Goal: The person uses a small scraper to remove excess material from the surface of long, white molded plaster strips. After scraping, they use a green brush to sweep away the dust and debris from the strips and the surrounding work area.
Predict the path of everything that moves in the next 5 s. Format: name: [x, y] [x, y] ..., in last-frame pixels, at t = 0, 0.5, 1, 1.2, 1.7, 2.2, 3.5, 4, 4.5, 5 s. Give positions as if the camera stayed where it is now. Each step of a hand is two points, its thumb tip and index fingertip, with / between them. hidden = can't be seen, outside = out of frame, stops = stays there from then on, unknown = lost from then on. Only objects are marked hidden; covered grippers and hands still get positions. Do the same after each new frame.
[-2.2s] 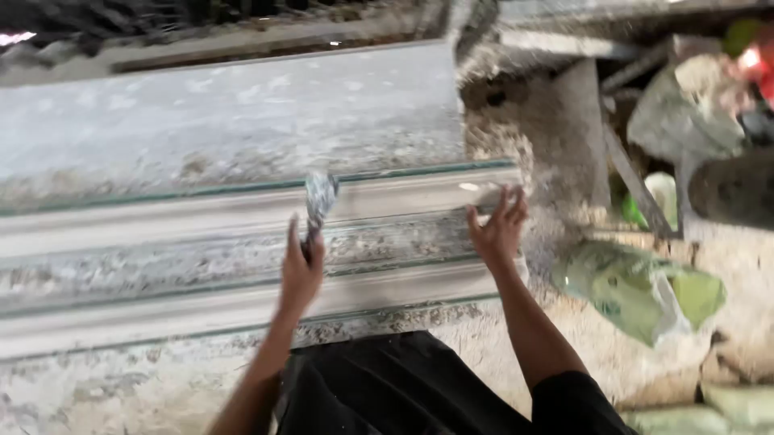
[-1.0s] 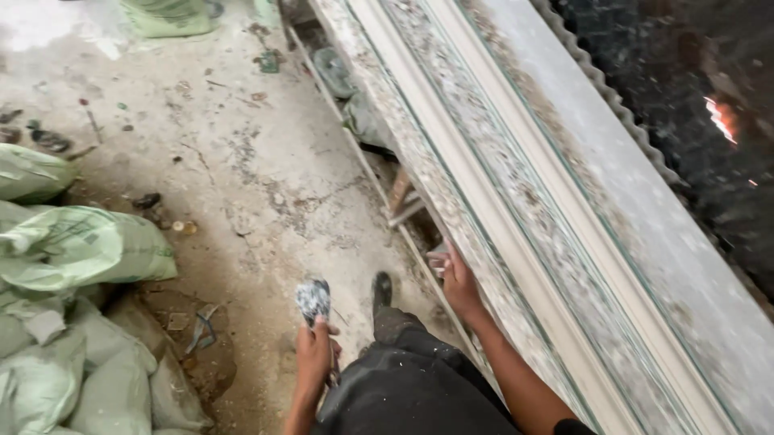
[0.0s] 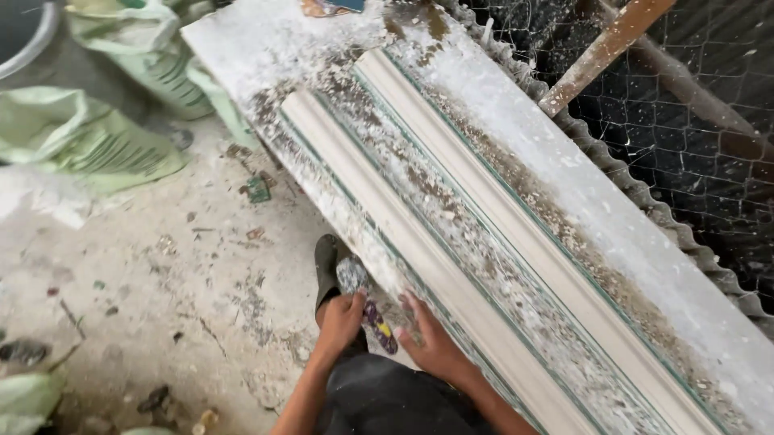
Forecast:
small metal scraper with purple handle: [368, 307] [401, 141] [404, 102] [402, 100] [401, 97] [404, 96] [348, 41] [367, 52] [376, 45] [372, 48]
left hand: [361, 289]/[356, 316] [385, 126]/[378, 133] [386, 92]/[397, 80] [389, 90]/[394, 85] [387, 82]/[387, 80] [380, 89]/[385, 79] [346, 40]/[337, 40] [359, 49]/[355, 48] [358, 35]/[379, 46] [360, 38]/[371, 51]
right hand: [399, 326]/[407, 283] [401, 151]/[409, 132] [404, 107]/[411, 97] [407, 111]/[413, 106] [400, 102]/[406, 94] [403, 99]/[408, 90] [456, 213]/[480, 211] [456, 213]/[478, 212] [452, 215]/[477, 216] [450, 212]/[474, 211]

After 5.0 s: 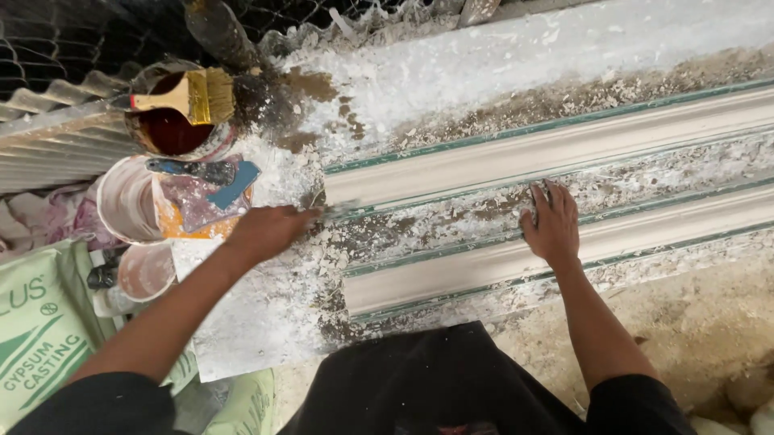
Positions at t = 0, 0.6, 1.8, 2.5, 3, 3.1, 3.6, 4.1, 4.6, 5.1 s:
small metal scraper with purple handle: [319, 214] [330, 205] [357, 192] [345, 194] [385, 193] [393, 190] [402, 201] [433, 197] [521, 183] [553, 175]
left hand: [306, 226]/[319, 215] [319, 213]/[333, 201] [352, 202]/[362, 190] [339, 207]/[352, 194] [374, 197]/[389, 191] [385, 195]/[396, 186] [377, 209]/[414, 196] [409, 207]/[423, 198] [507, 193]/[505, 182] [524, 184]/[543, 168]
right hand: [526, 212]/[536, 186] [525, 211]/[538, 184] [524, 206]/[535, 176] [525, 206]/[537, 176] [522, 207]/[532, 177] [523, 206]/[533, 178] [524, 206]/[532, 180] [525, 210]/[535, 182] [522, 213]/[528, 188] [667, 174]/[679, 161]

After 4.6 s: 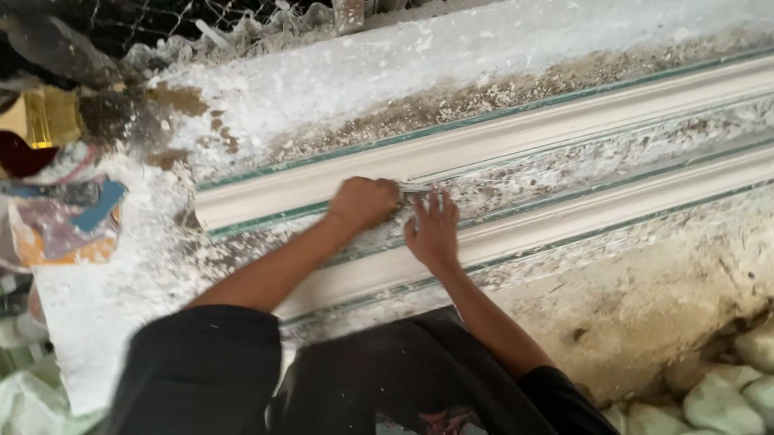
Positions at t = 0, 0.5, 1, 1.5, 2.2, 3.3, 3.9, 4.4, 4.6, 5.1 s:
small metal scraper with purple handle: [400, 193] [429, 184] [463, 182] [402, 181] [503, 162] [506, 165] [517, 163] [503, 163] [448, 175] [578, 154]
left hand: [386, 204]/[385, 193] [399, 195]/[418, 178] [446, 198]/[447, 190] [396, 189]/[385, 176] [483, 174]/[484, 165] [498, 172]/[492, 165] [506, 174]/[501, 163] [498, 167]/[490, 166] [443, 183]/[429, 180] [564, 154]/[559, 156]
right hand: [413, 221]/[418, 196] [552, 176]/[564, 162] [549, 176]/[574, 152] [552, 179]/[566, 151] [555, 179]/[568, 151] [595, 171]/[616, 143] [596, 172]/[625, 149] [588, 172]/[614, 148] [584, 171]/[610, 149] [591, 175]/[615, 151]

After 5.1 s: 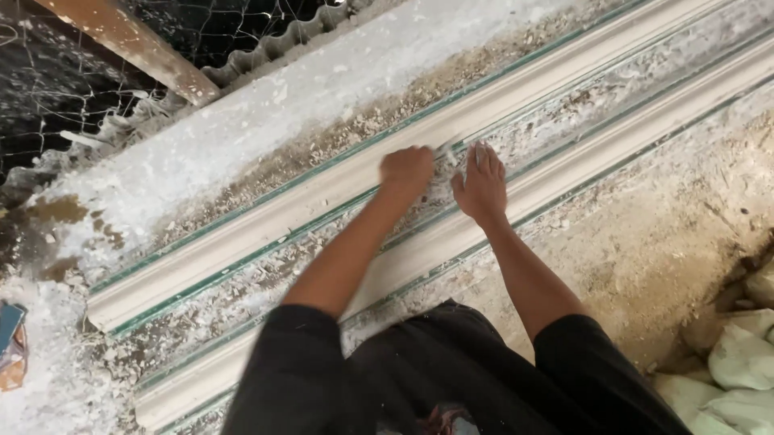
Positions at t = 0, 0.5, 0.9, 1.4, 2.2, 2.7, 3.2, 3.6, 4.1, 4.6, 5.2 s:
small metal scraper with purple handle: [435, 158] [360, 207] [380, 196] [473, 142] [442, 158] [506, 125] [526, 106] [475, 133] [576, 92] [529, 124] [564, 110]
left hand: [421, 163]/[420, 164] [339, 226]/[351, 201] [365, 214]/[375, 187] [454, 151]/[455, 140] [429, 174]/[439, 152] [491, 142]/[495, 121] [522, 121]/[524, 106] [470, 141]/[469, 133] [556, 101]/[564, 83] [513, 135]/[545, 118] [551, 123]/[575, 106]
right hand: [458, 173]/[473, 144] [455, 172]/[471, 144] [451, 175]/[467, 148] [465, 182]/[476, 147] [563, 116]/[572, 88] [570, 119]/[577, 93] [572, 122]/[581, 98] [571, 124]/[582, 99] [565, 129]/[576, 105] [683, 66]/[685, 43] [689, 64]/[698, 41]

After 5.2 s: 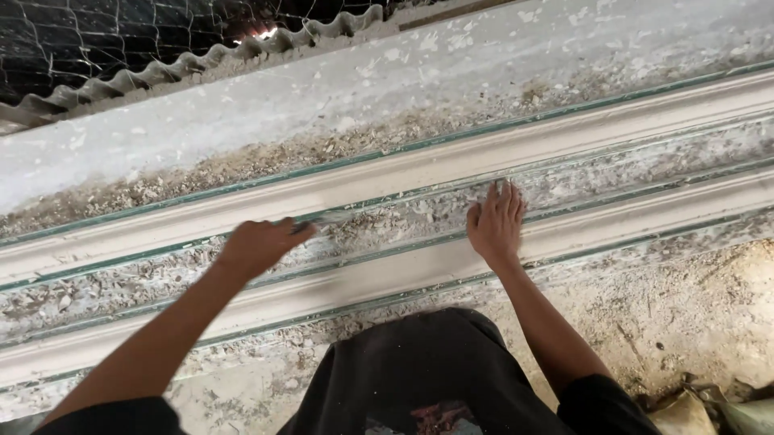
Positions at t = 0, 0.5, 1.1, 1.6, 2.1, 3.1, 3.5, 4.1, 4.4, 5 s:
small metal scraper with purple handle: [306, 226] [415, 196] [457, 198] [362, 204] [459, 184] [440, 191] [539, 170] [590, 164] [480, 200] [546, 182]
left hand: [287, 235]/[319, 225] [403, 202]/[416, 195] [450, 209]/[455, 198] [350, 214]/[356, 204] [450, 195]/[462, 180] [428, 201]/[439, 188] [533, 181]/[537, 169] [579, 171]/[591, 160] [464, 207]/[486, 200] [546, 191]/[527, 188]
right hand: [476, 204]/[495, 182] [480, 206]/[493, 182] [525, 199]/[538, 180] [530, 198]/[542, 177] [530, 204]/[544, 185] [529, 207]/[549, 185] [530, 216]/[548, 191] [637, 188]/[650, 161] stops

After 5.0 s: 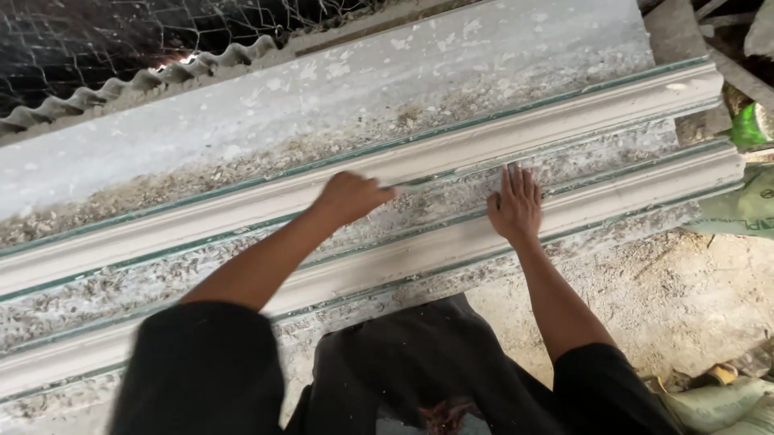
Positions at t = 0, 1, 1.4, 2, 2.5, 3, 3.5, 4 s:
small metal scraper with purple handle: [391, 191] [429, 181] [471, 167] [508, 162] [465, 186] [516, 180] [516, 169] [512, 166]
left hand: [388, 200]/[374, 197] [418, 192]/[432, 175] [460, 179]/[469, 171] [494, 163]/[492, 166] [451, 197]/[459, 183] [502, 197]/[500, 191] [518, 179]/[510, 164] [500, 174]/[509, 174]
right hand: [496, 192]/[508, 164] [496, 199]/[508, 173] [493, 208]/[505, 181] [498, 207]/[510, 181] [640, 162]/[654, 139] stops

